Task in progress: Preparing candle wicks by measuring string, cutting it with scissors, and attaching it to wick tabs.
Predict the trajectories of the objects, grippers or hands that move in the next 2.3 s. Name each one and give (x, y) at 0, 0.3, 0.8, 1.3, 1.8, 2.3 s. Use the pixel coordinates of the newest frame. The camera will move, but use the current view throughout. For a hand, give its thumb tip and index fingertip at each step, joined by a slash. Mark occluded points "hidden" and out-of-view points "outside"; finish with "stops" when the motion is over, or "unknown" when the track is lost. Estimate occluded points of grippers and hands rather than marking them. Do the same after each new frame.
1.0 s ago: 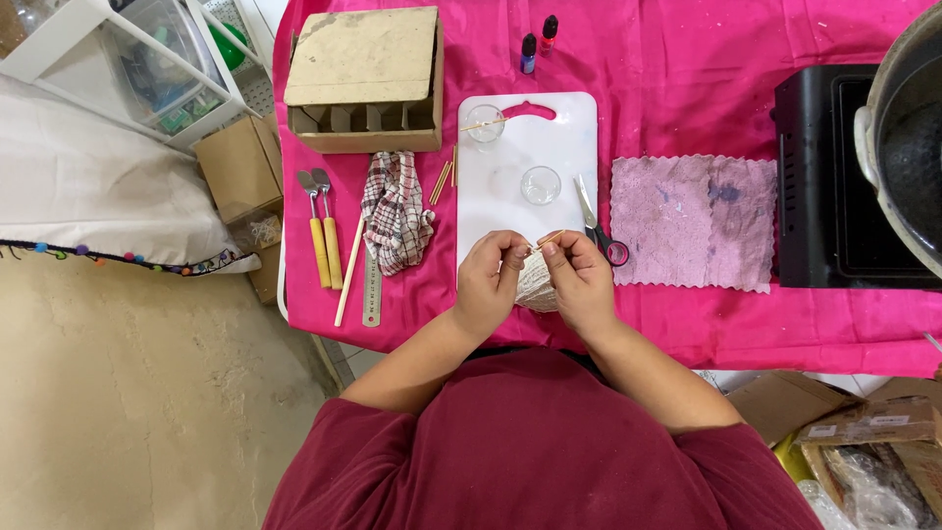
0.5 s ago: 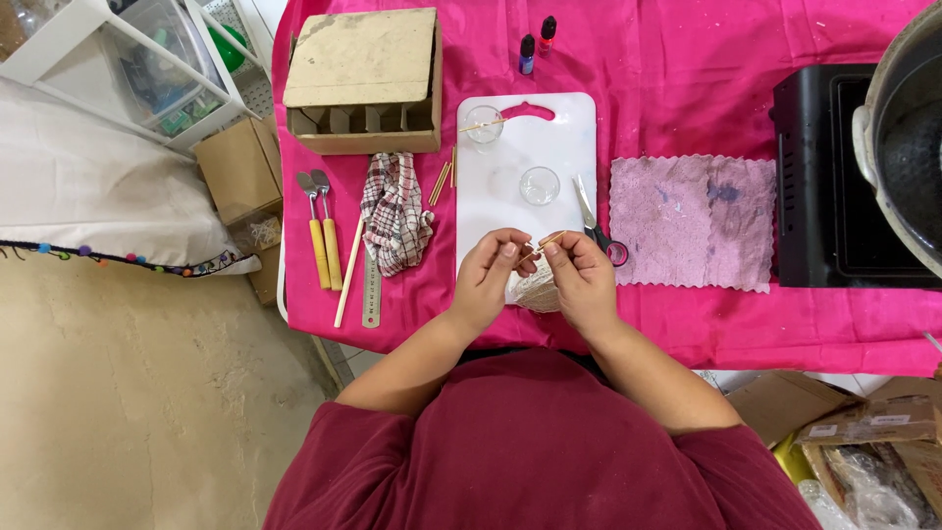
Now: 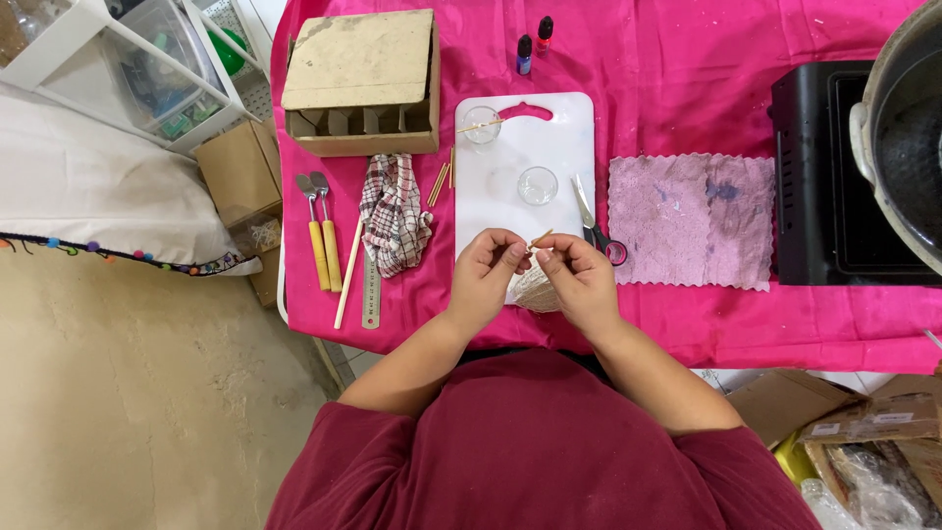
left hand: (518, 244)/(521, 245) (514, 241)/(517, 244) (515, 238)/(518, 239) (528, 251)/(534, 264) (538, 268)/(537, 271) (539, 266)/(538, 272)
right hand: (537, 248)/(537, 242) (528, 261)/(527, 252) (540, 256)/(535, 250) (544, 249)/(541, 246) (537, 267)/(542, 267) (544, 257)/(546, 265)

